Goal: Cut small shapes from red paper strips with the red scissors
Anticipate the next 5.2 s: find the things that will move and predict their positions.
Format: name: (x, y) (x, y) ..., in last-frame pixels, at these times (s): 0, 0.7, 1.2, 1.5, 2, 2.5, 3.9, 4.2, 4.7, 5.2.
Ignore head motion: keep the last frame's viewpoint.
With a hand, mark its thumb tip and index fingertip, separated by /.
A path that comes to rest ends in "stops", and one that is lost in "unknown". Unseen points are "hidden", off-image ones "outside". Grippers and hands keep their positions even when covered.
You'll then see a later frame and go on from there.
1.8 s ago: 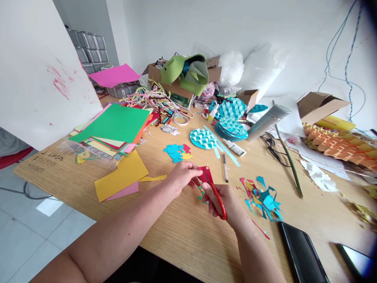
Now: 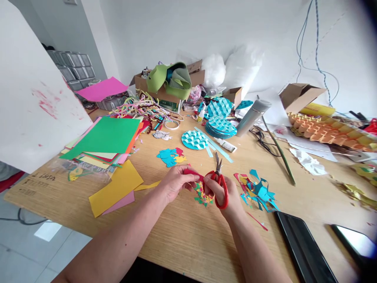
red scissors: (219, 185) (220, 185) (226, 179) (222, 179) (192, 180) (133, 141) (145, 157) (150, 160) (153, 162) (152, 163)
red paper piece: (193, 174) (198, 182) (194, 164) (202, 172) (198, 168) (126, 125) (138, 141) (143, 145) (146, 148) (146, 149)
narrow red paper strip: hidden hidden (195, 174) (194, 173) (192, 172) (190, 171) (190, 171) (190, 171) (190, 170) (187, 175)
notched yellow paper sheet: (117, 188) (117, 188) (117, 188) (117, 188) (117, 188) (117, 188) (86, 206) (92, 205) stops
yellow paper strip: (147, 186) (147, 186) (147, 186) (147, 186) (147, 186) (147, 186) (132, 204) (138, 200) stops
left hand: (203, 178)/(199, 178) (207, 181)/(203, 182) (196, 168)/(192, 167) (200, 175)/(199, 172) (198, 170)/(197, 168) (123, 131)/(125, 127) (136, 148)/(136, 143) (143, 152)/(143, 147) (145, 155)/(146, 150) (145, 155)/(146, 151)
right hand: (203, 178)/(206, 188) (204, 176)/(207, 183) (214, 173)/(213, 173) (213, 174)/(213, 179) (191, 179)/(196, 181) (154, 200)/(155, 179) (170, 211)/(174, 189) (175, 206)/(179, 186) (193, 183)/(191, 174) (194, 176)/(193, 170)

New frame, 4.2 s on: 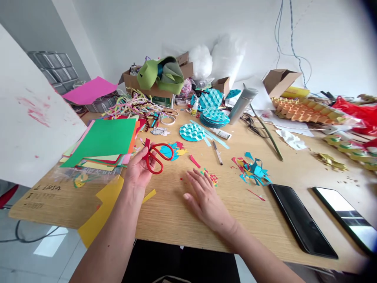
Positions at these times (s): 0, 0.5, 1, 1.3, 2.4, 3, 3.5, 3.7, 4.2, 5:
red scissors: (156, 156) (158, 158) (158, 159) (158, 158) (158, 159) (158, 160) (159, 160) (158, 159) (158, 160) (160, 162)
red paper piece: (147, 143) (150, 145) (151, 146) (151, 146) (149, 146) (150, 146) (151, 146) (150, 146) (150, 147) (153, 149)
narrow red paper strip: (194, 161) (193, 160) (190, 166) (190, 166) (162, 170) (165, 171) stops
pile of tiny multicolored paper cutouts: (210, 177) (205, 182) (205, 179) (207, 179) (207, 179) (207, 178) (200, 166) (199, 163) (199, 160) (198, 157)
right hand: (186, 194)/(186, 176) (198, 172)/(194, 164) (198, 166)/(195, 161) (202, 162)/(200, 158) (166, 179)/(167, 167) (205, 229)/(207, 192) (192, 190)/(198, 166) (195, 190)/(199, 165) (195, 191)/(192, 166) (188, 180)/(198, 158)

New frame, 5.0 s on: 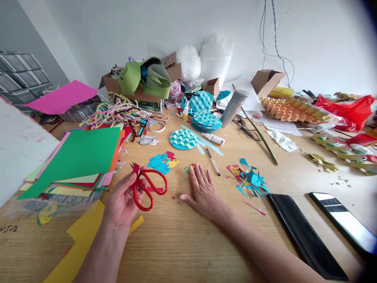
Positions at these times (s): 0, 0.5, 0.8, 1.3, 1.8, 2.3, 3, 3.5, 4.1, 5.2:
red scissors: (145, 185) (146, 184) (147, 187) (148, 187) (154, 189) (152, 186) (216, 193) (232, 179) (229, 190) (221, 199)
red paper piece: (136, 168) (136, 169) (138, 171) (139, 172) (145, 174) (145, 171) (217, 178) (213, 179) (204, 183) (204, 186)
left hand: (136, 177)/(136, 169) (136, 177)/(136, 170) (137, 178)/(137, 172) (139, 179)/(138, 174) (145, 179)/(144, 175) (146, 178)/(146, 173) (220, 184)/(216, 181) (213, 182)/(212, 182) (210, 178)/(205, 179) (207, 178)/(205, 179)
right hand: (181, 198)/(191, 170) (182, 191)/(190, 164) (188, 222)/(185, 184) (193, 209)/(192, 175) (187, 199)/(187, 173) (184, 184)/(185, 165) (217, 194)/(215, 196) (218, 181)/(223, 176) (221, 181)/(217, 192) (209, 195)/(214, 208)

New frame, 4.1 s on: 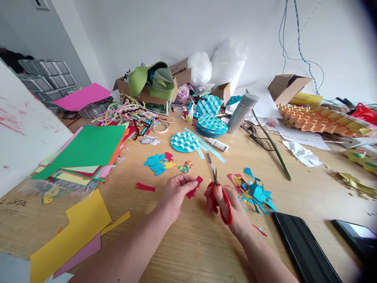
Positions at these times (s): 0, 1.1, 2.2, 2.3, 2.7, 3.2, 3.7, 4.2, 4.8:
red scissors: (220, 198) (209, 206) stops
red paper piece: (194, 186) (193, 190) (192, 193) (192, 193) (192, 194) (192, 195) stops
right hand: (211, 186)/(208, 199) (196, 199)/(202, 215) (197, 199)/(203, 216) (196, 199)/(203, 216) (196, 200)/(202, 214) (195, 200)/(202, 214) (195, 199)/(203, 214) (195, 200)/(202, 214) (195, 204)/(204, 214)

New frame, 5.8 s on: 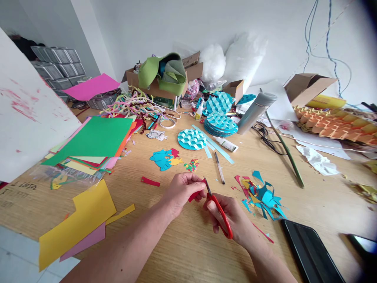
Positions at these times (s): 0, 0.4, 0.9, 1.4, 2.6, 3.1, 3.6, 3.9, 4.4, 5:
red paper piece: (194, 195) (193, 196) (199, 193) hidden (194, 175) stops

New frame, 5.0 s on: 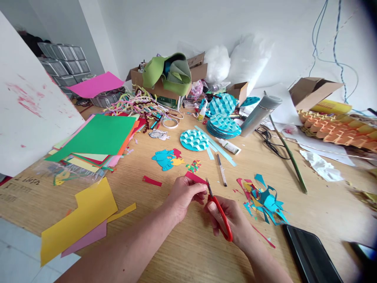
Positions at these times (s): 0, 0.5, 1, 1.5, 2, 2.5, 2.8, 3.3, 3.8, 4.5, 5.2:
red paper piece: (196, 178) (197, 177) (198, 176) (199, 176) (201, 175) (204, 174) (205, 174) (205, 176) (206, 176) (211, 177) (214, 177)
right hand: (205, 202)/(210, 218) (204, 204)/(212, 218) (204, 205)/(213, 219) (204, 206)/(214, 221) (204, 205)/(214, 221) (204, 206)/(216, 221) (205, 207)/(216, 222) (205, 211)/(214, 224) (205, 210)/(214, 223) stops

